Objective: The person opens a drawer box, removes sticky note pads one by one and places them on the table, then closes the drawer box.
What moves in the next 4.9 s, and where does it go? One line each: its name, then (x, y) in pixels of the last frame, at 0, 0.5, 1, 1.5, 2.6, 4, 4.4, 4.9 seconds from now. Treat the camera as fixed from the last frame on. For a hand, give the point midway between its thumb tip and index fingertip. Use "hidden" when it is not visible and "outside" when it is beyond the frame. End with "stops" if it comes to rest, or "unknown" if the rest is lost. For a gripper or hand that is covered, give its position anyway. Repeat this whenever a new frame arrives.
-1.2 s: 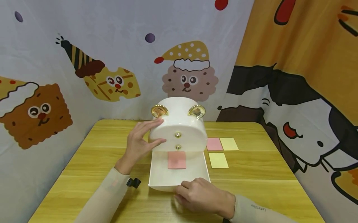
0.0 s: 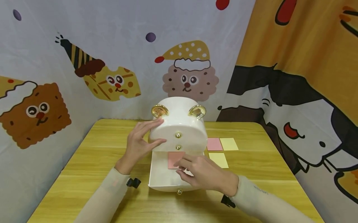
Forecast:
pink sticky note pad: (176, 160) (176, 160) (176, 161) (176, 161) (175, 165) (175, 169) stops

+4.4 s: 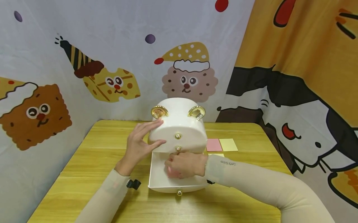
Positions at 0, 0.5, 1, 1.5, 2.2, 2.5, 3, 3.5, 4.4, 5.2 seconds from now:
pink sticky note pad: (175, 171) (175, 173) (175, 173) (175, 172) (175, 173) (176, 172) (176, 171) (177, 170) (181, 169) (191, 167)
right hand: (174, 173) (175, 174) (175, 174) (175, 174) (177, 174) (177, 174) (176, 174) (177, 172) (180, 172) (189, 170)

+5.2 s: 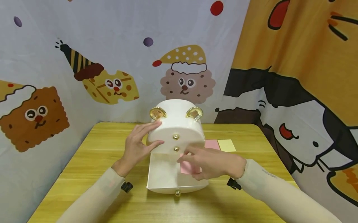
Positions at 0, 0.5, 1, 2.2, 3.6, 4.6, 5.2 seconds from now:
pink sticky note pad: (189, 167) (194, 164) (200, 162) (213, 160) (222, 156) (226, 154) (228, 155)
right hand: (187, 171) (191, 168) (197, 166) (211, 163) (221, 159) (225, 157) (227, 156)

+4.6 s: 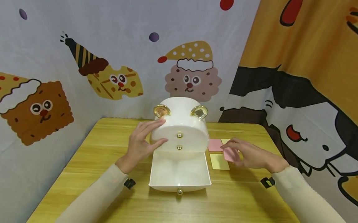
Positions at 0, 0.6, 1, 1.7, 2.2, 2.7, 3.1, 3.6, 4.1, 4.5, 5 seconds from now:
pink sticky note pad: (231, 155) (232, 155) (234, 156) (235, 157) (236, 157) (237, 159) stops
right hand: (230, 157) (232, 156) (234, 157) (235, 159) (234, 159) stops

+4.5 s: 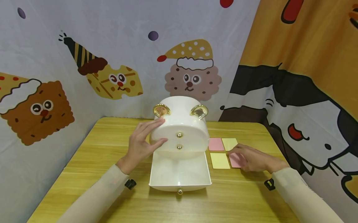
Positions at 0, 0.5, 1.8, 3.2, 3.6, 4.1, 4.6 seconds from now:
right hand: (236, 162) (236, 161) (231, 155) (215, 167) (208, 171) (200, 179) (195, 187)

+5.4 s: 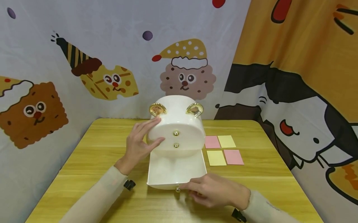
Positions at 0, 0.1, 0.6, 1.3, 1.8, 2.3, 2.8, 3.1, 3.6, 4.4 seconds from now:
white drawer with gold knob: (177, 170) (177, 170) (177, 170) (177, 166) (177, 164) (177, 163) (177, 161) (176, 160) stops
left hand: (162, 130) (162, 130) (163, 131) (162, 131) (162, 131) (162, 131) (163, 131) (163, 131) (162, 130) (164, 123)
right hand: (187, 194) (187, 195) (181, 197) (180, 190) (180, 185) (179, 181) (177, 177) stops

